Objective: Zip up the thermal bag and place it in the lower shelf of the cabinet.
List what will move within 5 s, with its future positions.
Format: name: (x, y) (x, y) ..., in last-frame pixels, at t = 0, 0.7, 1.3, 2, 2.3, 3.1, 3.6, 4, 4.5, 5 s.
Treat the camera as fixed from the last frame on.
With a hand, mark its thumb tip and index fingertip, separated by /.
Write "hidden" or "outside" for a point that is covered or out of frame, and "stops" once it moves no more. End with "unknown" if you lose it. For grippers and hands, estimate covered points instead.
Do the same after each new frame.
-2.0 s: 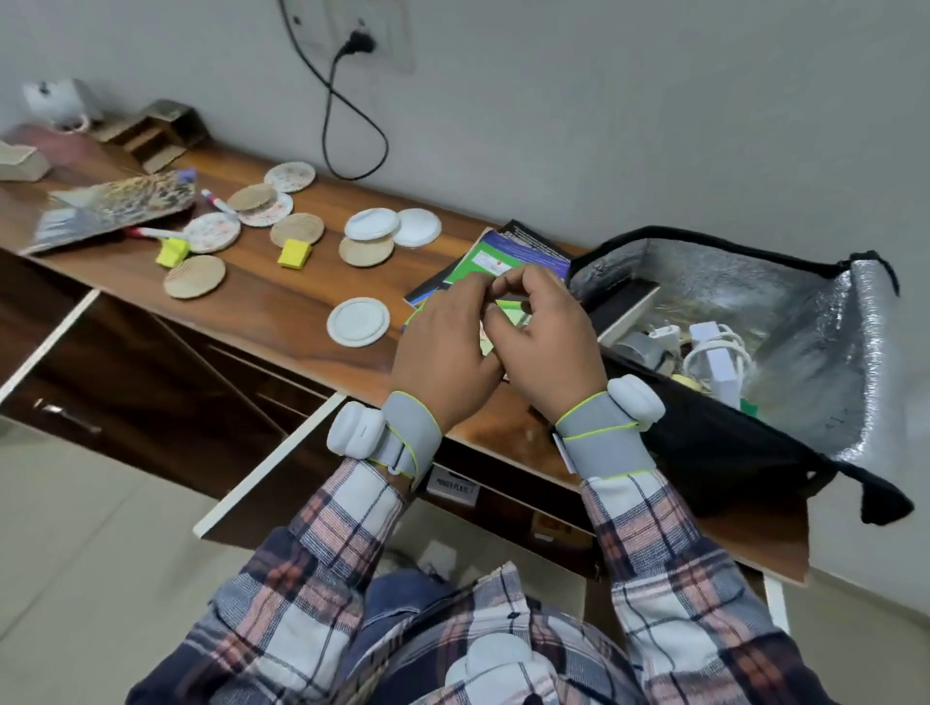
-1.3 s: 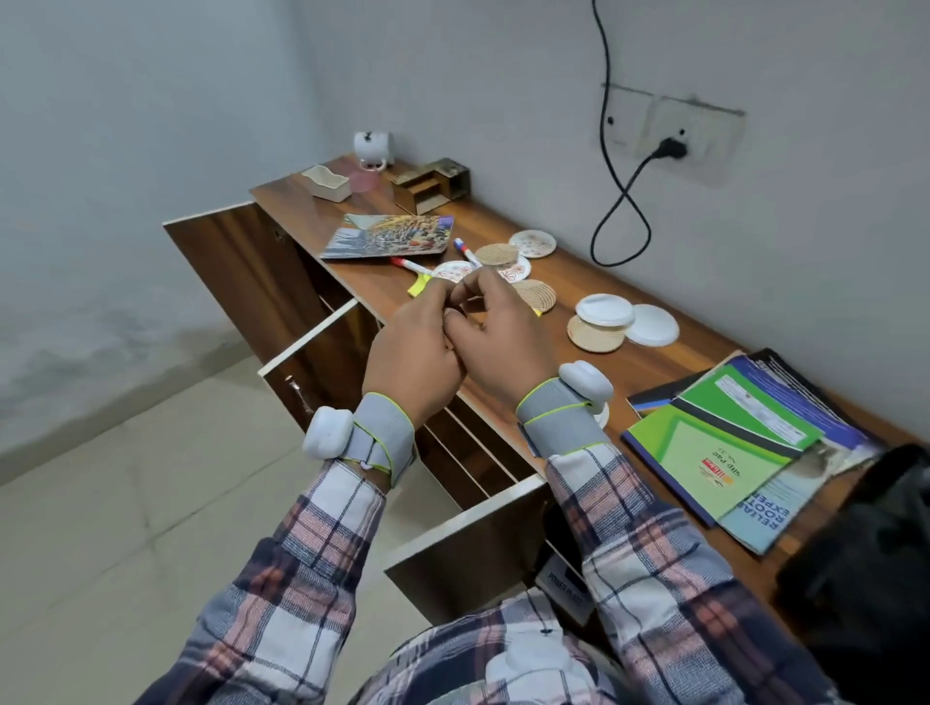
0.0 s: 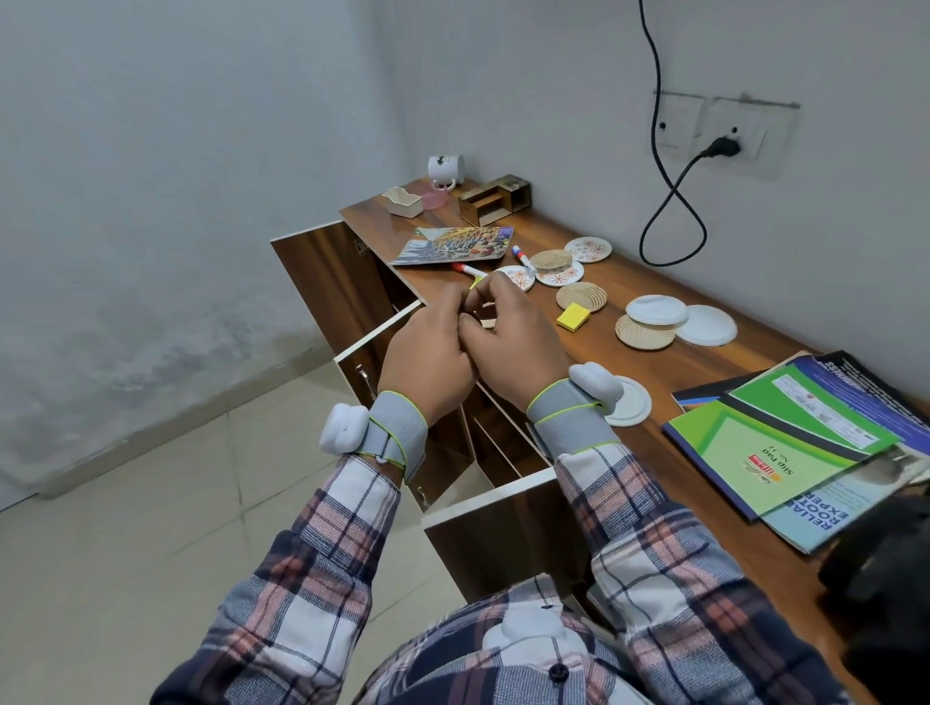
black thermal bag with foil lining: (886, 596) (886, 596) (886, 596) (886, 596) (886, 596) outside outside outside outside outside
left hand: (466, 339)/(476, 308) (604, 378)/(617, 338) (728, 454)/(755, 413) outside outside outside outside outside outside outside
right hand: (463, 318)/(471, 313) (604, 351)/(607, 342) (737, 431)/(757, 417) outside outside outside outside outside outside outside

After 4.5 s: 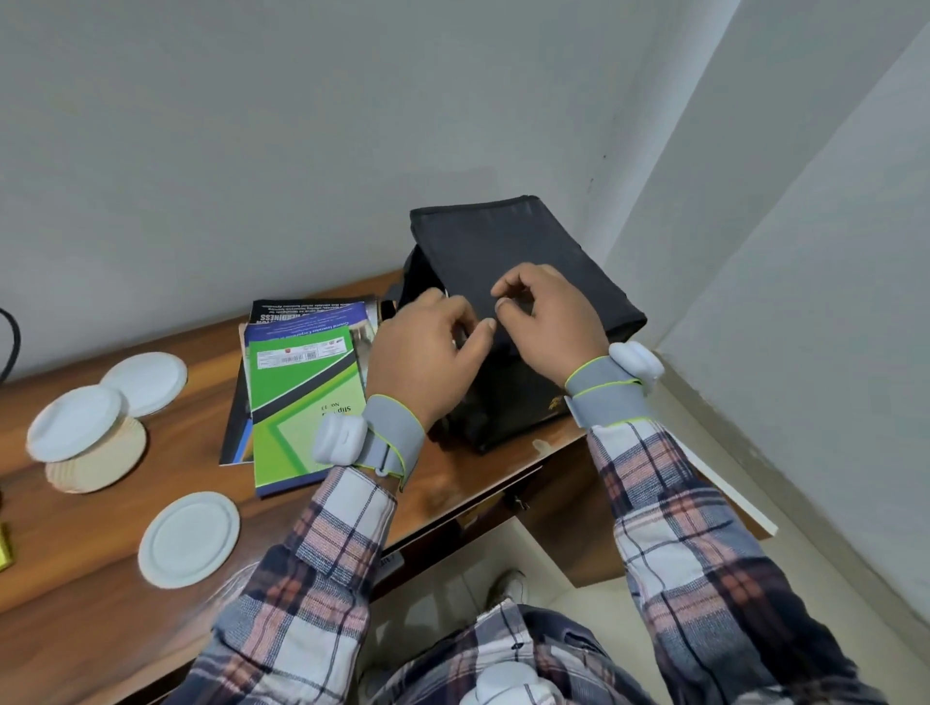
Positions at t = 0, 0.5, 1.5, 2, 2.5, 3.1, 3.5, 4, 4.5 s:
black thermal bag with foil lining: (509, 313) (512, 337) (502, 342) (508, 342) (508, 346) (503, 341) (498, 348) (495, 338) (510, 338)
left hand: (488, 320)/(472, 336) (515, 217)/(508, 183) (512, 196)/(521, 199) (529, 199)/(532, 199) (524, 198)/(524, 200) (463, 219)/(461, 221) (436, 227)/(434, 229) (412, 251)/(408, 251) (425, 286)/(418, 289)
right hand: (502, 302)/(495, 295) (538, 215)/(529, 210) (536, 205)/(533, 199) (546, 207)/(541, 196) (545, 206)/(535, 201) (532, 206)/(521, 201) (483, 218)/(481, 221) (428, 237)/(426, 243) (419, 236)/(417, 222)

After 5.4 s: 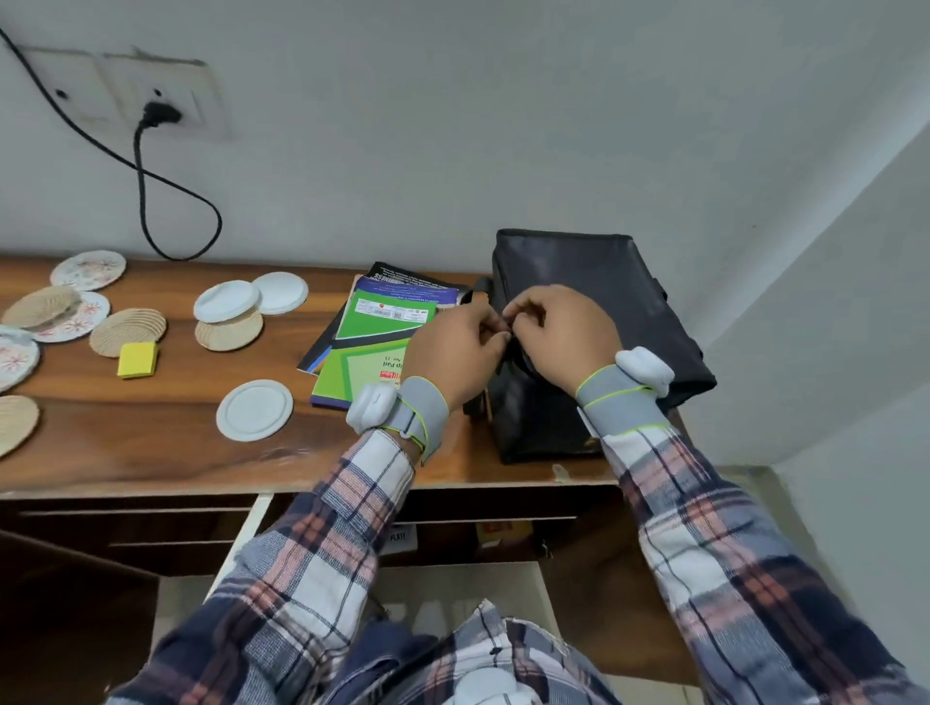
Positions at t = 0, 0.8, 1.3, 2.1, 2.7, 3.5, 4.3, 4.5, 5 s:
black thermal bag with foil lining: (581, 334) (587, 345) (571, 334) (584, 345) (613, 354) (600, 347) (557, 331) (553, 329) (566, 330)
left hand: (506, 331)/(501, 331) (506, 322)/(488, 362) (497, 328)/(479, 351) (530, 389)/(537, 365) (532, 396)/(546, 376) (559, 405)/(550, 396) (536, 406)/(543, 402) (534, 406)/(542, 410) (562, 401)/(559, 379)
right hand: (521, 318)/(505, 315) (518, 351)/(515, 348) (536, 369)/(526, 371) (540, 393)/(547, 389) (596, 419)/(595, 414) (568, 398)/(579, 400) (557, 388)/(554, 402) (571, 391)/(568, 397) (584, 404)/(586, 410)

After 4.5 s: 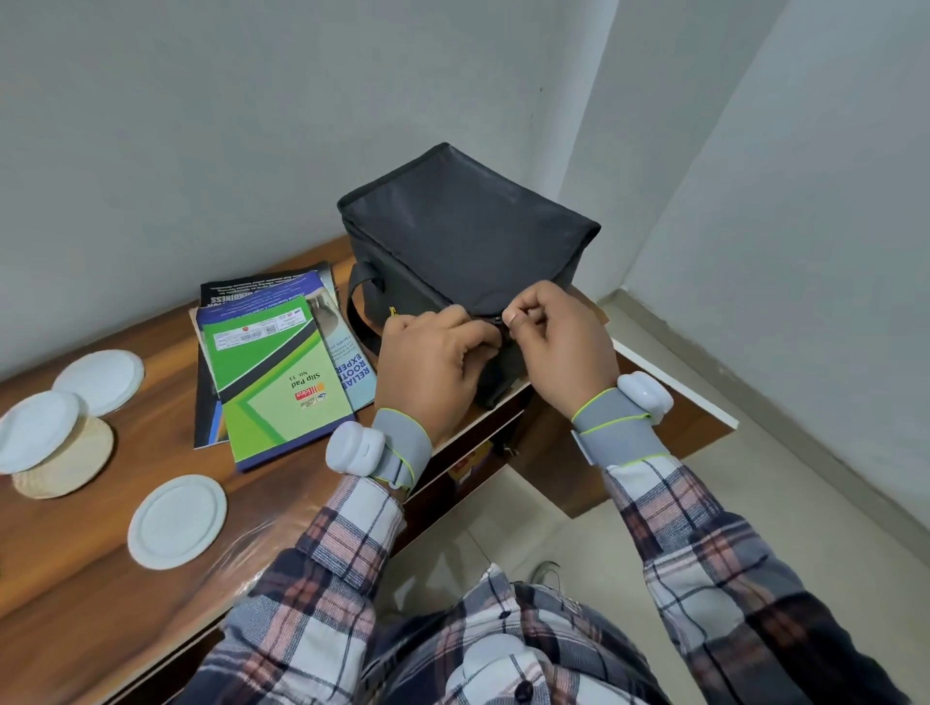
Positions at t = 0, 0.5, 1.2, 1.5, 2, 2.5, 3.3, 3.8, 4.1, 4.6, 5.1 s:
black thermal bag with foil lining: (465, 262) (475, 257) (488, 266) (489, 266) (494, 271) (481, 278) (578, 358) (613, 554) (566, 564) (545, 506) (536, 480)
left hand: (486, 342)/(494, 341) (507, 323)/(495, 305) (472, 323)/(477, 317) (472, 328)/(480, 320) (497, 294)/(458, 278) (493, 305)/(426, 290) (583, 408)/(588, 367) (611, 552)/(625, 530) (570, 558)/(580, 529) (532, 508)/(525, 488) (514, 495)/(505, 477)
right hand: (512, 310)/(511, 316) (529, 315)/(532, 319) (572, 263)/(578, 269) (613, 225)/(615, 229) (544, 254)/(554, 218) (516, 295)/(530, 266) (590, 405)/(590, 370) (625, 551)/(618, 544) (584, 559)/(571, 551) (542, 507)/(523, 488) (529, 487)/(514, 473)

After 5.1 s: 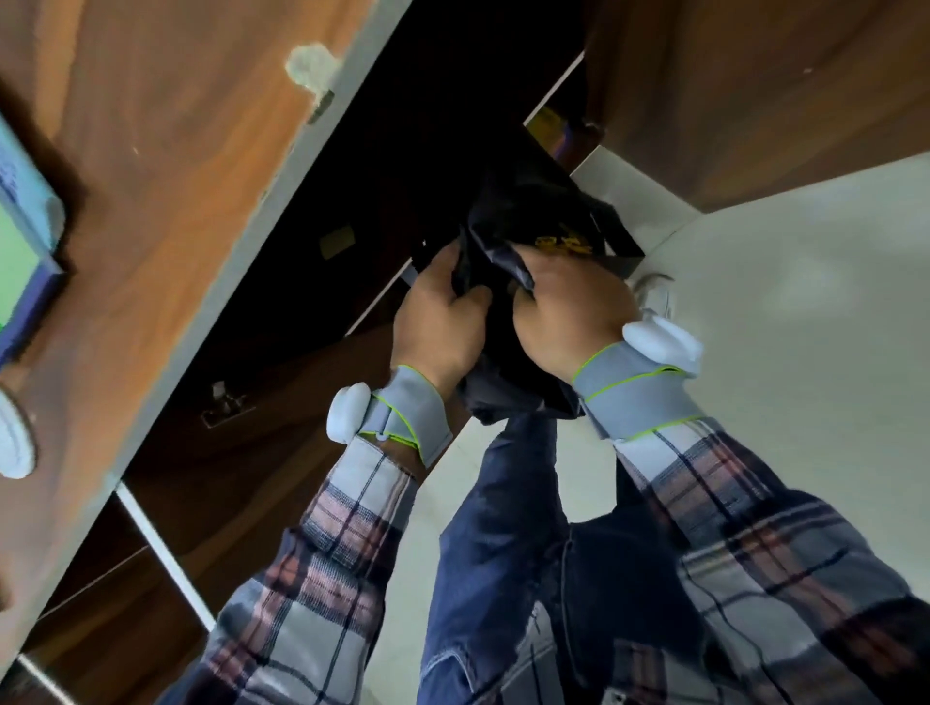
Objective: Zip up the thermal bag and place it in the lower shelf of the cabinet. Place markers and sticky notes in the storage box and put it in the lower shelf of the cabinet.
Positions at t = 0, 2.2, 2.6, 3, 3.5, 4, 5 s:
black thermal bag with foil lining: (516, 269) hidden (428, 95) (428, 95) (428, 95) (428, 95) hidden
wooden cabinet door with white edge: (247, 465) (247, 465) (247, 465) (247, 465) (247, 465) (268, 497) (306, 417)

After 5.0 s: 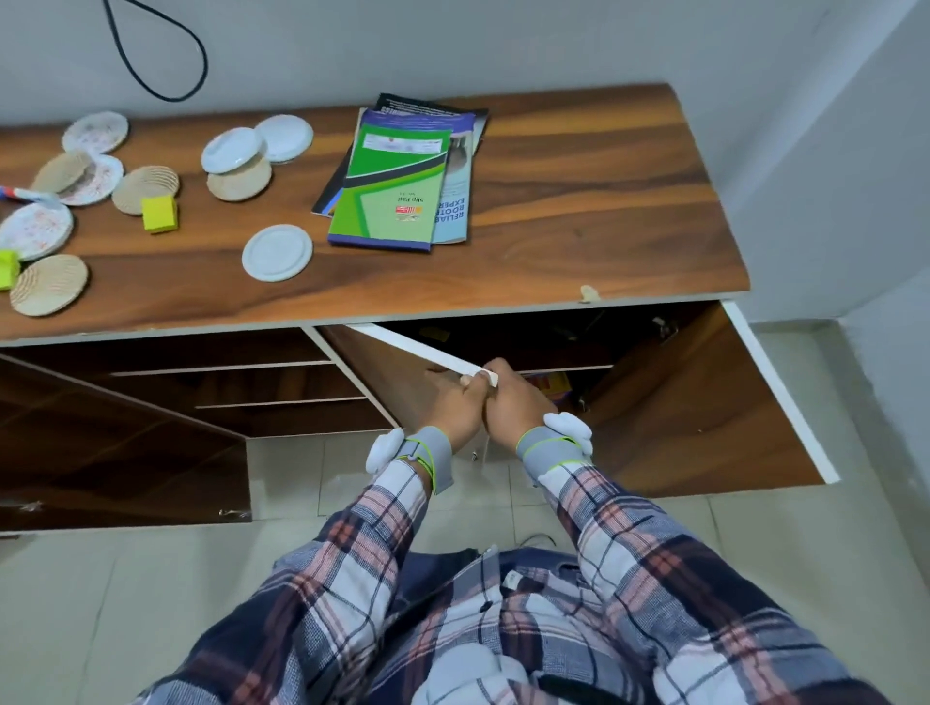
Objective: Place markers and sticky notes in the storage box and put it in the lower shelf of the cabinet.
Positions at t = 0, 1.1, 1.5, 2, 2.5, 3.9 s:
wooden cabinet door with white edge: (414, 385) (424, 351) stops
wooden cabinet door with white edge: (705, 407) (705, 407) (689, 409) (648, 373) (588, 346) (588, 346)
left hand: (481, 371)/(456, 382) (673, 371)/(655, 375) (720, 421)/(704, 415) (622, 424)/(618, 404) (477, 386)/(458, 384) (127, 266)/(114, 275)
right hand: (474, 379)/(485, 384) (665, 377)/(668, 355) (714, 421)/(736, 386) (624, 430)/(655, 389) (475, 409)/(460, 372) (143, 286)/(128, 266)

